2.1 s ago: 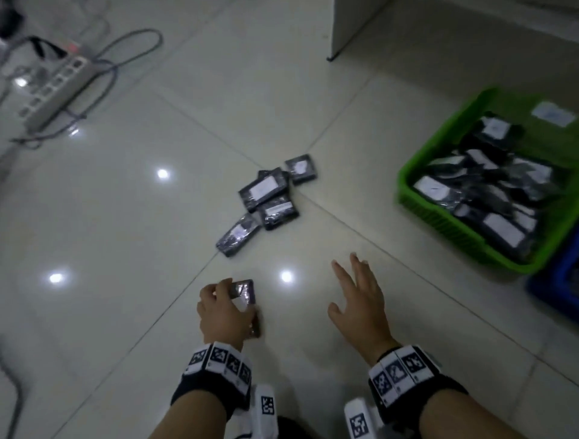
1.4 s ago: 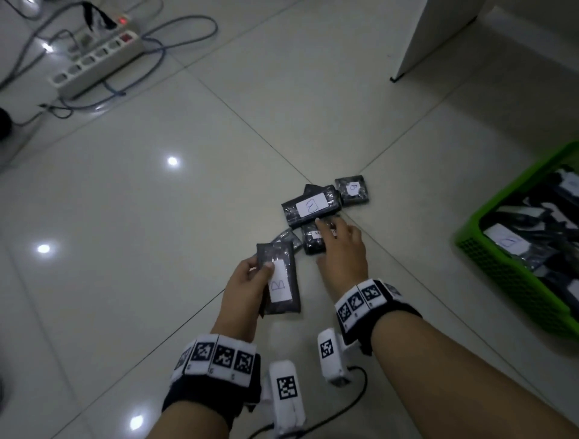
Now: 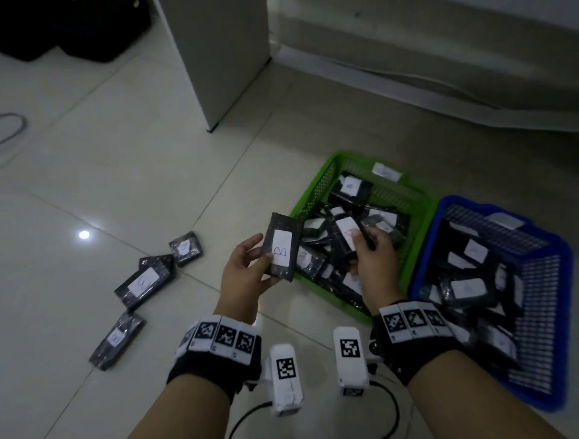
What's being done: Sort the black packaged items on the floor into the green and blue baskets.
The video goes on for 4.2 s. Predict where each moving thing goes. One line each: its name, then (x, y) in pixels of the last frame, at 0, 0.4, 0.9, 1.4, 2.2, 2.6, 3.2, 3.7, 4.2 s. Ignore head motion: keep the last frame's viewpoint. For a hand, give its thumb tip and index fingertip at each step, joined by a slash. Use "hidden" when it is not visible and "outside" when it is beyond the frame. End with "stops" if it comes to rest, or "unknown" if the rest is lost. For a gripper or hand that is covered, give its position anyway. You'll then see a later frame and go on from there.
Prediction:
flat black package labeled B: (282, 246) (339, 222) (343, 216) stops
small black package with red B: (348, 233) (369, 227) stops
long black package labeled B: (144, 282) (144, 282) (144, 282) (150, 279) (152, 274) (212, 237) (306, 219) (303, 231) (303, 231)
small square black package labeled B: (185, 248) (185, 248) (185, 248) (185, 248) (196, 253) (250, 223) (334, 218) (326, 225) (326, 225)
left hand: (273, 255)/(268, 237) (329, 231)/(325, 217) (310, 244)/(319, 236) (160, 292)/(159, 271) (134, 276)/(138, 264) (202, 250)/(201, 229) (291, 237)/(301, 223) (277, 272)/(288, 260) (201, 290)/(209, 279)
right hand: (359, 229)/(359, 227) (380, 238)/(377, 224) (370, 258)/(360, 243) (235, 269)/(221, 249) (194, 262)/(202, 245) (253, 228)/(258, 210) (337, 219)/(343, 200) (332, 252)/(332, 229) (267, 274)/(255, 256)

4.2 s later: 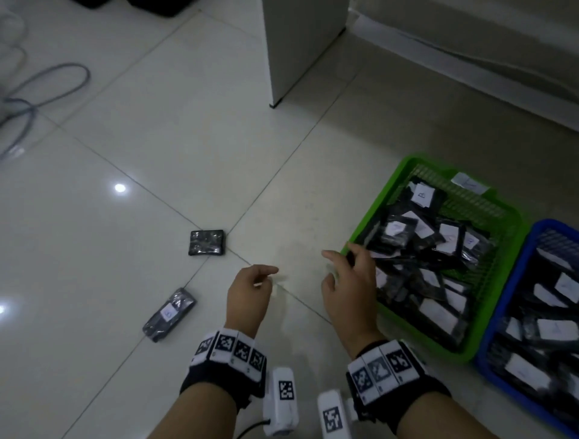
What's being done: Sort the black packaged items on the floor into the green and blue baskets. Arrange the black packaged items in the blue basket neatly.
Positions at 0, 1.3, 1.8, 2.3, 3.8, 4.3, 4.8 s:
slim shiny black package labeled B: (169, 313) (213, 251) (304, 232) (425, 240) (470, 246) stops
small black package labeled A: (206, 242) (244, 230) (354, 230) (478, 266) outside stops
large shiny black package labeled A: (556, 330) (556, 330) (556, 330) (556, 330) (556, 330) (537, 328) (514, 323)
left hand: (261, 281)/(270, 272) (214, 260)/(203, 242) (311, 230)/(320, 230) (433, 255)/(426, 243) (494, 303)/(531, 275) (498, 303)/(540, 277) (513, 302)/(539, 280)
right hand: (332, 277)/(321, 256) (257, 233)/(245, 232) (382, 231)/(372, 221) (510, 274)/(500, 261) outside outside outside

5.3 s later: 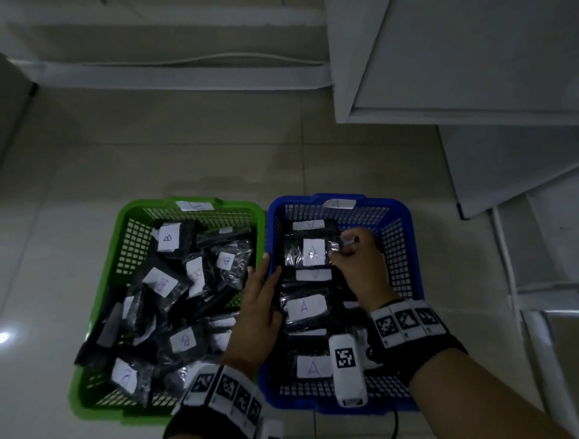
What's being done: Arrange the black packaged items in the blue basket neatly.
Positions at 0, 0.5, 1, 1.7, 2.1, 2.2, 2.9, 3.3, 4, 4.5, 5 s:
black package with square A label: (312, 252) (311, 229) (307, 232) (311, 238) (309, 246) (320, 234) (315, 239) (314, 246) stops
black package with wide A label: (313, 275) (313, 275) (313, 275) (313, 275) (313, 275) (313, 275) (313, 275) (313, 275) (313, 275) (311, 284) (318, 264)
left hand: (270, 311)/(280, 266) (272, 284)/(281, 254) (284, 281)/(287, 264) (288, 280)/(297, 273) (287, 285)/(296, 276) (286, 284)/(293, 275) (305, 277)/(303, 254) (306, 280)/(304, 252) (305, 292)/(310, 271) (305, 299)/(305, 272) (306, 267)/(305, 246)
right hand: (331, 253)/(342, 238) (329, 225)/(334, 220) (310, 235)/(319, 233) (321, 240)/(320, 228) (319, 245)/(319, 231) (330, 236)/(332, 217) (323, 238)/(334, 215) (327, 242)/(338, 228) (356, 263)/(347, 244) (327, 264)/(320, 233) (326, 266)/(328, 250)

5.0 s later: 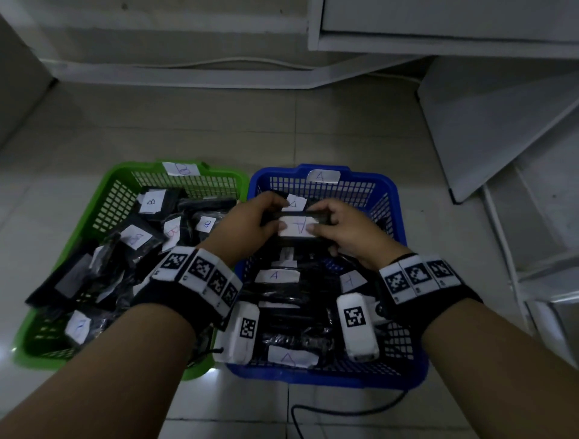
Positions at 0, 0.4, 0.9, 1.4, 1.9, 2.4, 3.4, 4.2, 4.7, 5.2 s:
black package with wide A label: (299, 226) (295, 199) stops
large shiny black package labeled A: (279, 277) (279, 277) (279, 277) (279, 277) (279, 277) (279, 277) (279, 277) (279, 277) (282, 275) (277, 252)
small narrow black package labeled A: hidden hidden hidden (346, 248) (347, 239) (343, 221) (338, 218) (343, 216) (336, 214) (336, 214)
left hand: (286, 224)/(286, 203) (272, 252)/(281, 244) (275, 247)/(283, 221) (294, 261)/(297, 255) (297, 269)/(298, 263) (290, 269)/(299, 265) (289, 270)/(302, 263) (290, 272)/(301, 264) (288, 300)/(293, 250) (281, 294)/(279, 226)
right hand: (306, 225)/(310, 212) (312, 212)/(317, 201) (318, 228)/(312, 220) (340, 252)/(344, 223) (346, 237)/(348, 216) (345, 224)/(340, 201) (371, 262)/(360, 215) (359, 243)/(344, 233) (325, 235)/(314, 230) (309, 241)/(309, 235)

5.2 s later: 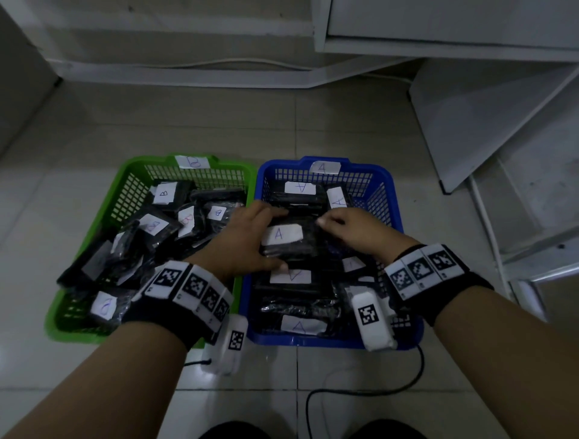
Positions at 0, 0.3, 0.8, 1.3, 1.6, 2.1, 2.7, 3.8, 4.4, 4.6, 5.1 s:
large shiny black package labeled A: (286, 235) (316, 213) (306, 249) (318, 249) (319, 221) (304, 236) (303, 231) stops
small black package labeled A: (353, 263) (353, 263) (353, 263) (353, 263) (353, 263) (353, 263) (353, 263) (346, 253) (348, 249) (348, 250) (356, 241)
thin black package: hidden hidden hidden hidden hidden hidden (296, 259) (302, 253) (304, 236) (294, 234) (292, 232)
left hand: (292, 271)/(287, 212) (292, 248)/(283, 201) (288, 264)/(278, 232) (284, 262)/(276, 225) (282, 265)/(269, 192) (280, 247)/(280, 207) (298, 276)/(302, 248) (296, 254)/(296, 246) (287, 237)/(288, 233) (281, 235)/(278, 229) (279, 233)/(275, 229)
right hand: (315, 225)/(313, 221) (326, 226)/(330, 205) (314, 259)/(316, 237) (323, 254)/(319, 235) (325, 229)/(318, 211) (326, 232)/(326, 218) (358, 255)/(349, 242) (357, 258)/(353, 250) (362, 276)/(346, 261) (360, 281)/(351, 265) (378, 223)/(372, 220)

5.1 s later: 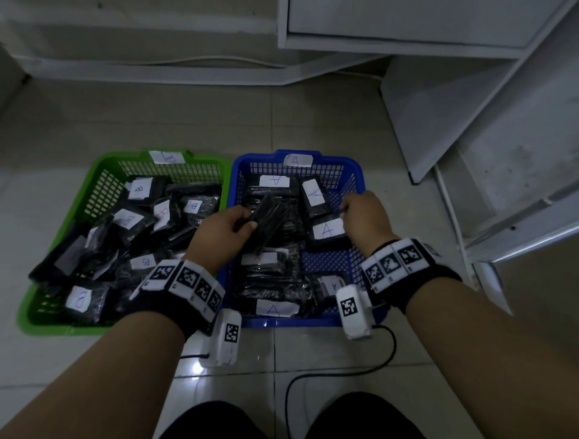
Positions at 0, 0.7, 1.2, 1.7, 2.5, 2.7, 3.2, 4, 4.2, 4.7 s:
thin black package: (265, 222) (285, 221) hidden hidden hidden hidden hidden hidden hidden hidden
small shiny black package labeled A: (329, 286) (329, 286) (329, 286) (329, 286) (319, 264) (315, 264) (314, 266) hidden hidden hidden
long black package labeled A: (262, 260) (262, 260) (267, 259) (271, 271) (271, 271) (271, 271) (271, 271) (272, 265) (298, 256) (321, 256)
shiny black package labeled A: (277, 306) (277, 306) (277, 306) (277, 306) (277, 306) (277, 306) (277, 306) (280, 306) (278, 303) (257, 242)
left hand: (253, 223)/(249, 219) (269, 226)/(270, 217) (264, 269)/(267, 246) (255, 255)/(260, 255) (261, 275)/(268, 268) (261, 276)/(268, 267) (262, 281)/(269, 267) (259, 308)/(260, 286) (256, 300)/(259, 283) (231, 239)/(235, 231)
right hand: (347, 211)/(343, 209) (305, 196)/(299, 222) (341, 214)/(332, 216) (322, 243)/(321, 226) (324, 279)/(318, 240) (322, 287)/(317, 244) (324, 282)/(312, 244) (284, 268)/(288, 260) (318, 259)/(317, 245) (342, 251)/(333, 238)

